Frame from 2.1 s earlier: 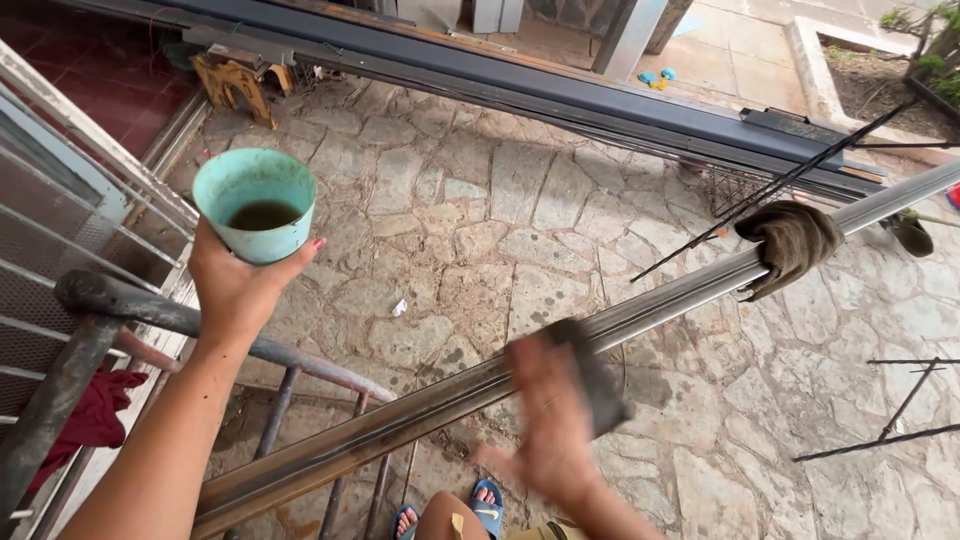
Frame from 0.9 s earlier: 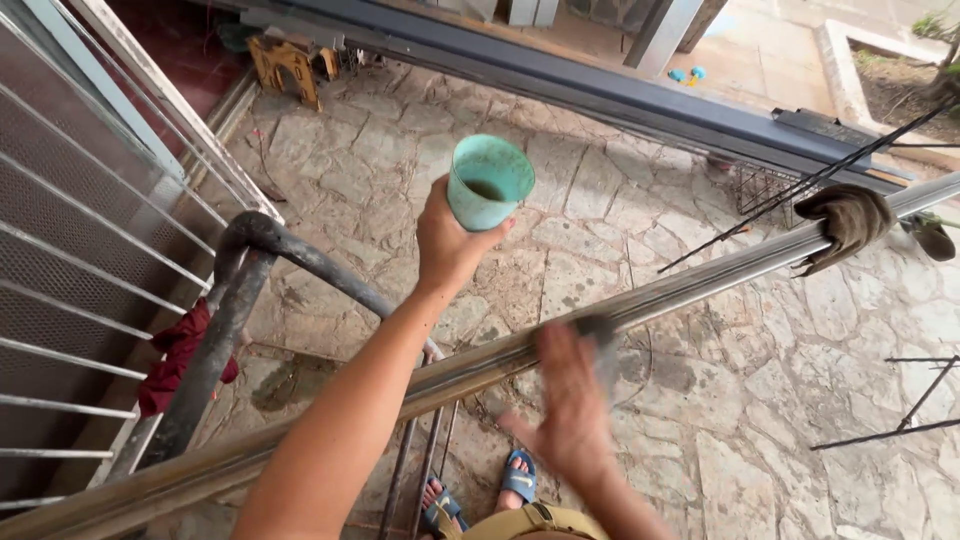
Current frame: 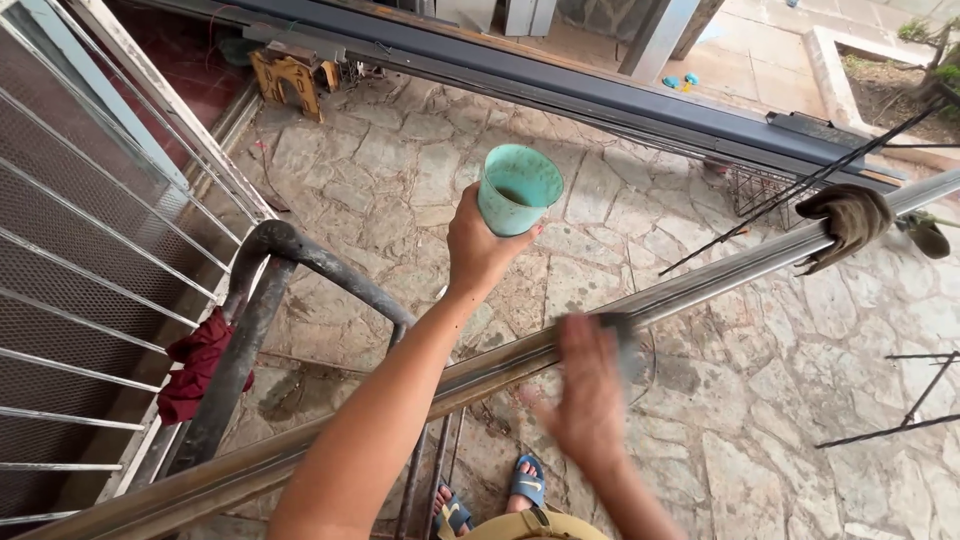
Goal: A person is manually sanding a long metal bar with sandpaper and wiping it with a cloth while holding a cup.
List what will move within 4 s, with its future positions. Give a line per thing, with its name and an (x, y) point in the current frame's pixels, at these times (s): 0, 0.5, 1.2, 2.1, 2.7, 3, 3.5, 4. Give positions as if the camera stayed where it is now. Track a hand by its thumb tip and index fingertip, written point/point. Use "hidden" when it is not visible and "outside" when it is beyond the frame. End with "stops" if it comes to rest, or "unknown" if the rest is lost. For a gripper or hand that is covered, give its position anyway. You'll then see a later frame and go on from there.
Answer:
black sandpaper sheet: (609, 348) (641, 332) (615, 351) (598, 359) (617, 355) (621, 354) (587, 374) (641, 351)
right hand: (522, 393)/(568, 315) (569, 345)/(615, 301) (538, 396)/(579, 327) (515, 433)/(560, 346) (524, 418)/(575, 334) (534, 410)/(584, 329) (496, 455)/(538, 352) (558, 401)/(602, 320)

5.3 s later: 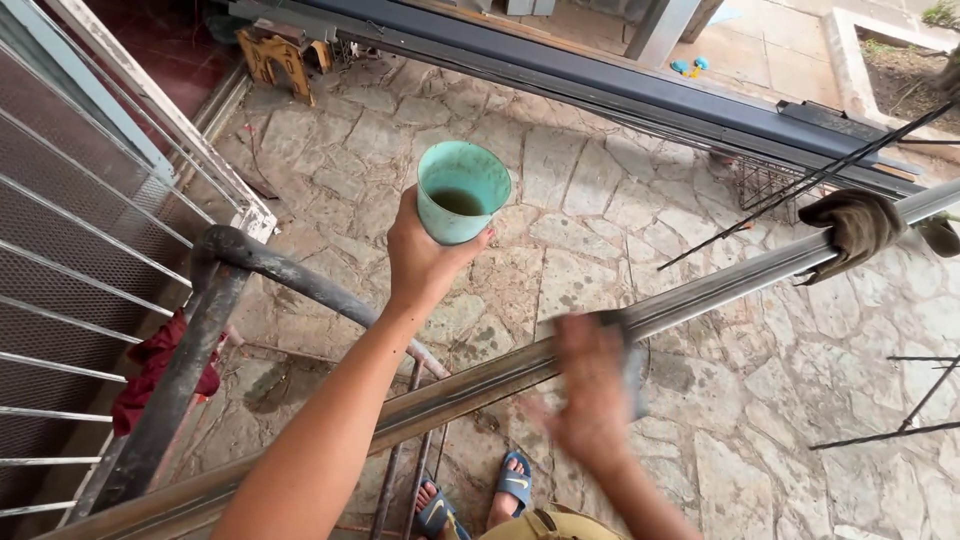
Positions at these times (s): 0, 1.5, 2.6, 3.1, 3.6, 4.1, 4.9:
mint green plastic cup: (461, 191) (510, 228) (423, 189) (454, 185) (429, 180) (457, 178) (485, 192)
black sandpaper sheet: (607, 357) (579, 204) (476, 157) (497, 154) (471, 146) (494, 147) (549, 156)
olive brown cloth: (852, 228) (852, 228) (846, 228) (651, 298) (472, 380) (741, 271) (733, 323)
left hand: (488, 236)/(441, 186) (534, 301)/(526, 226) (463, 230)/(439, 194) (485, 232)/(450, 176) (464, 224)/(424, 170) (485, 232)/(448, 174) (508, 243)/(471, 183)
right hand: (523, 397)/(561, 312) (608, 155)/(589, 156) (839, 210)/(835, 198) (610, 319)/(603, 301) (448, 441)/(439, 388) (726, 273)/(739, 250) (603, 183)/(607, 153)

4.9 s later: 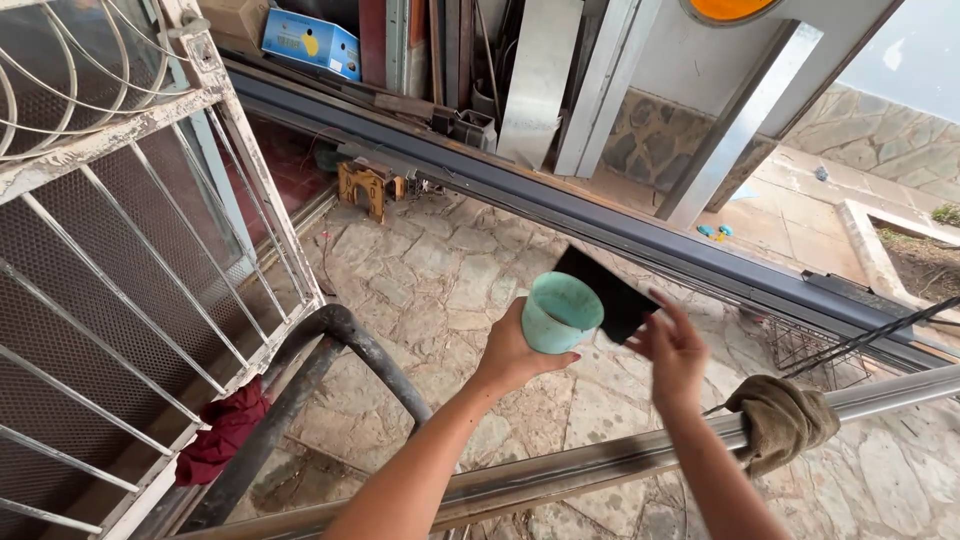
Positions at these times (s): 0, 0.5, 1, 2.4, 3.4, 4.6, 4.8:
mint green plastic cup: (559, 314) (554, 320) (556, 331) (543, 313) (547, 326) (538, 312) (534, 313)
black sandpaper sheet: (609, 293) (630, 310) (611, 323) (617, 290) (585, 323) (688, 375) (646, 469)
left hand: (577, 356)/(547, 305) (563, 355)/(540, 304) (555, 357)/(545, 310) (552, 352)/(522, 301) (535, 350)/(530, 302) (555, 349)/(521, 303) (550, 351)/(516, 307)
right hand: (655, 319)/(658, 295) (698, 292)/(682, 272) (647, 300)/(631, 287) (668, 254)/(641, 248) (615, 343)/(604, 330) (735, 376)/(724, 358) (713, 527)/(689, 504)

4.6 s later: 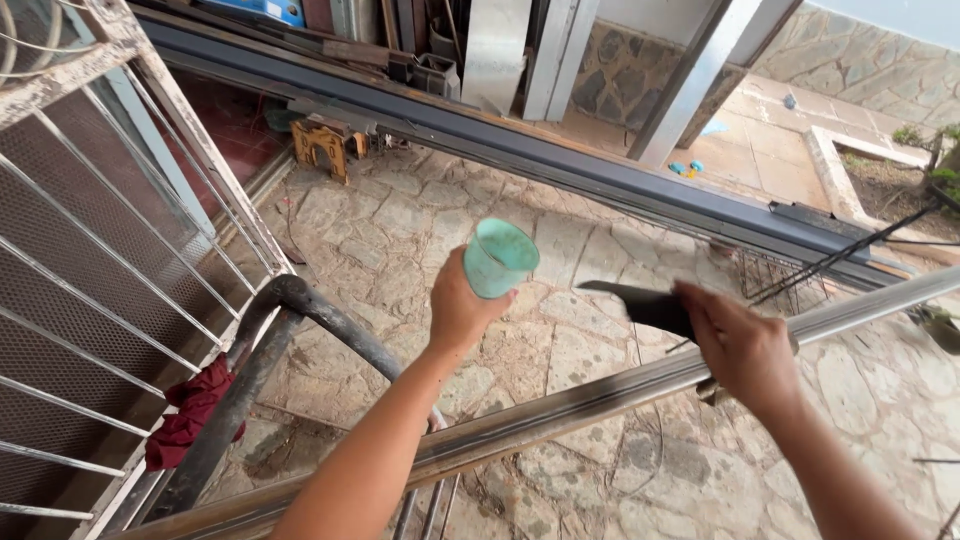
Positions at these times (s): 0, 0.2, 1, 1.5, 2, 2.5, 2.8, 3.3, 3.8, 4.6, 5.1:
black sandpaper sheet: (648, 307) (610, 402) (601, 425) (657, 403) (517, 458) (593, 414) (576, 414) (522, 435) (578, 415) (658, 406) (592, 436)
right hand: (694, 304)/(683, 288) (674, 449)/(650, 430) (552, 494)/(594, 395) (592, 424)/(656, 370) outside/(487, 423) (534, 448)/(594, 379) (523, 463)/(578, 376) (446, 521)/(481, 399) (528, 476)/(567, 383) (605, 422)/(655, 364) (546, 516)/(584, 410)

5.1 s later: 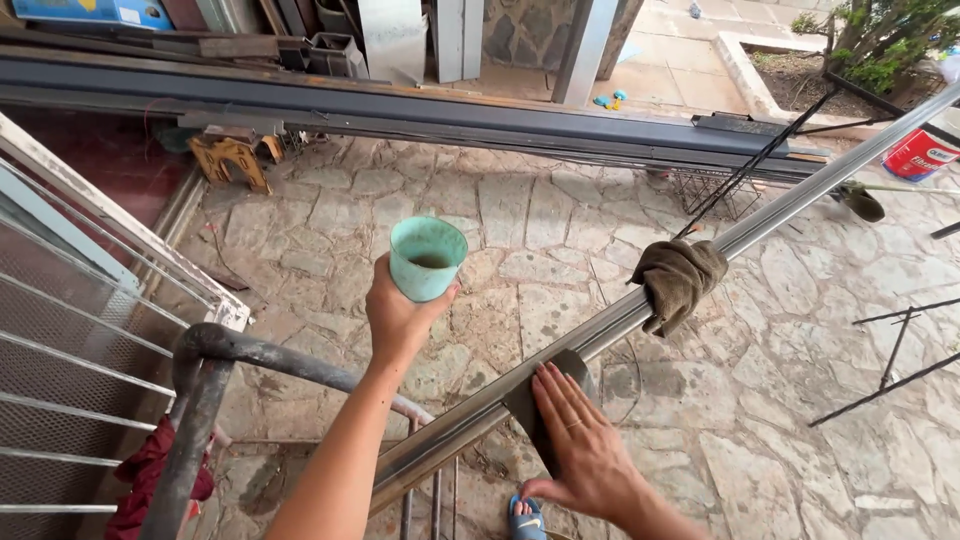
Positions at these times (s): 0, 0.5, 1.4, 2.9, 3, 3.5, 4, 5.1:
mint green plastic cup: (426, 258) (431, 258) (444, 255) (653, 198) (652, 198) (646, 196) (656, 200) (654, 198)
black sandpaper sheet: (550, 405) (597, 358) (556, 376) (571, 360) (577, 359) (552, 381) (448, 442) (531, 380)
left hand: (455, 290)/(404, 252) (460, 291)/(407, 250) (485, 296)/(432, 247) (661, 340)/(573, 313) (669, 342)/(577, 309) (658, 375)/(565, 328) (520, 419)/(432, 397) (616, 359)/(518, 336)
right hand: (521, 495)/(538, 382) (544, 407)/(572, 329) (487, 418)/(533, 337) (623, 242)/(637, 210) (623, 243)/(638, 207) (617, 239)/(646, 206) stops

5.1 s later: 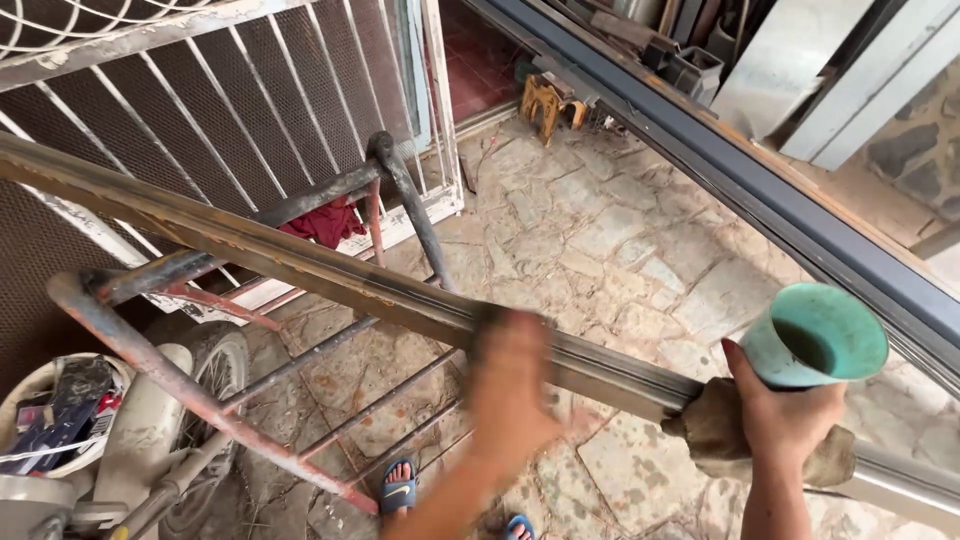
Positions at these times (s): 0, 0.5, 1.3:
black sandpaper sheet: (507, 353) (580, 385) (480, 349)
left hand: (595, 421)/(531, 312) (674, 497)/(627, 354) (577, 407)/(505, 302)

